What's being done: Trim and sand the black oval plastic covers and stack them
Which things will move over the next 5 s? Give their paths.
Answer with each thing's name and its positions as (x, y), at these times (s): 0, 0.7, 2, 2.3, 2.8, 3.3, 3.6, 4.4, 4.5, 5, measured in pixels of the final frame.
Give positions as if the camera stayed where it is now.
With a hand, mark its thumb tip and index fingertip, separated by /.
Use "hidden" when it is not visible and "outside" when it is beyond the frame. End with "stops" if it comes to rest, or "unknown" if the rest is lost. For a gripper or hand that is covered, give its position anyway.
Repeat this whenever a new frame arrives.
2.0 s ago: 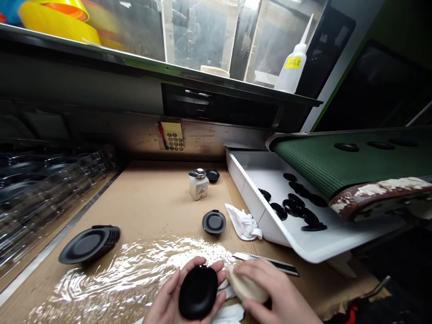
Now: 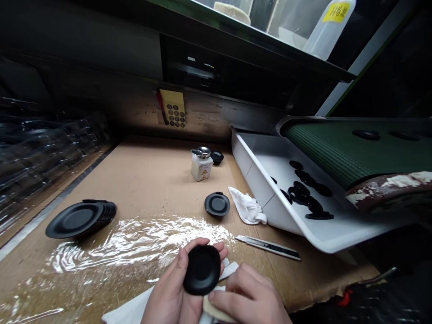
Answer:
black oval plastic cover: (202, 269) (202, 269) (197, 272) (193, 276) (192, 275) (198, 272) (200, 272) stops
beige sanding sponge: (217, 306) (206, 293) (200, 254) (201, 241) (189, 258) (215, 276) (194, 292) (201, 287) (212, 278) (246, 242)
left hand: (191, 246)/(206, 241) (190, 246)/(206, 242) (183, 244)/(203, 236) (184, 246)/(199, 238) (175, 247)/(201, 238) (177, 244)/(207, 241) (179, 245)/(209, 244) (186, 245)/(208, 244) (184, 245)/(207, 243) (194, 246)/(207, 240)
right hand: (225, 309)/(213, 293) (214, 294)/(205, 292) (206, 270)/(196, 256) (203, 244)/(198, 233) (193, 271)/(186, 260) (215, 277)/(209, 263) (203, 304)/(197, 291) (210, 290)/(200, 286) (218, 284)/(210, 278) (251, 248)/(241, 236)

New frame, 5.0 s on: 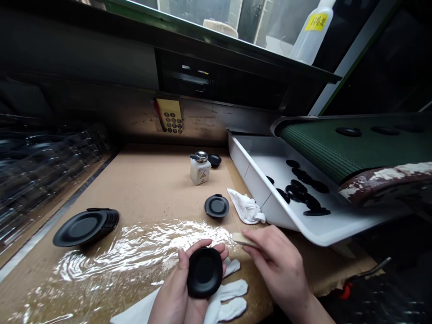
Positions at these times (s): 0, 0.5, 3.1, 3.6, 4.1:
black oval plastic cover: (205, 273) (207, 273) (195, 280) (199, 280) (199, 275)
beige sanding sponge: (244, 240) (215, 256) (262, 260) stops
white wiping cloth: (247, 208) (247, 208) (186, 246) (191, 251) (223, 207)
left hand: (195, 248)/(208, 241) (191, 245)/(210, 242) (182, 251)/(201, 245) (185, 250)/(199, 243) (191, 250)/(200, 239)
right hand: (249, 246)/(239, 235) (228, 259)/(215, 253) (194, 249)/(200, 259) (196, 251)/(199, 255) (231, 209)/(231, 214)

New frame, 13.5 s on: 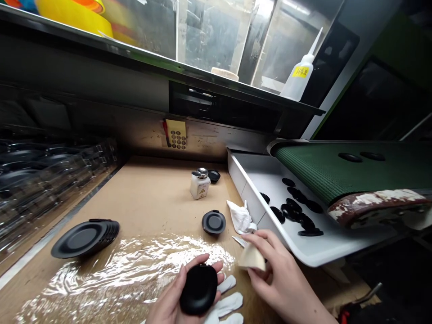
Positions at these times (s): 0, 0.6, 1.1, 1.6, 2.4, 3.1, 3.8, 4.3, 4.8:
beige sanding sponge: (252, 258) (242, 289) (215, 278) (211, 286) (217, 258) (212, 300) (189, 280) (220, 288) (197, 303)
right hand: (255, 269)/(243, 242) (244, 293)/(238, 271) (222, 287)/(212, 275) (221, 293)/(209, 283) (228, 275)/(216, 259) (222, 303)/(210, 298) (200, 284)/(188, 277) (224, 292)/(213, 288) (208, 305)/(200, 293)

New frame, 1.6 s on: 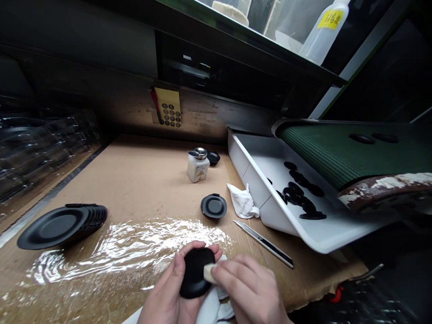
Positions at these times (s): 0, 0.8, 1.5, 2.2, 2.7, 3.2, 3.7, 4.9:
beige sanding sponge: (211, 273) (217, 245) (213, 288) (187, 268) (221, 274) (197, 291) (199, 262) (240, 264)
silver and black utility knife: (265, 243) (265, 243) (265, 243) (265, 243) (265, 243) (265, 243) (265, 243) (252, 236)
left hand: (184, 248)/(200, 244) (188, 249)/(201, 244) (186, 250)/(201, 245) (180, 250)/(201, 244) (179, 250)/(202, 242) (177, 250)/(203, 246) (181, 249)/(202, 242) (190, 258)/(195, 235)
right hand: (223, 284)/(210, 275) (231, 266)/(218, 249) (225, 296)/(211, 291) (200, 277)/(185, 269) (227, 283)/(214, 279) (209, 298)/(200, 285) (213, 277)/(202, 259) (255, 233)/(252, 239)

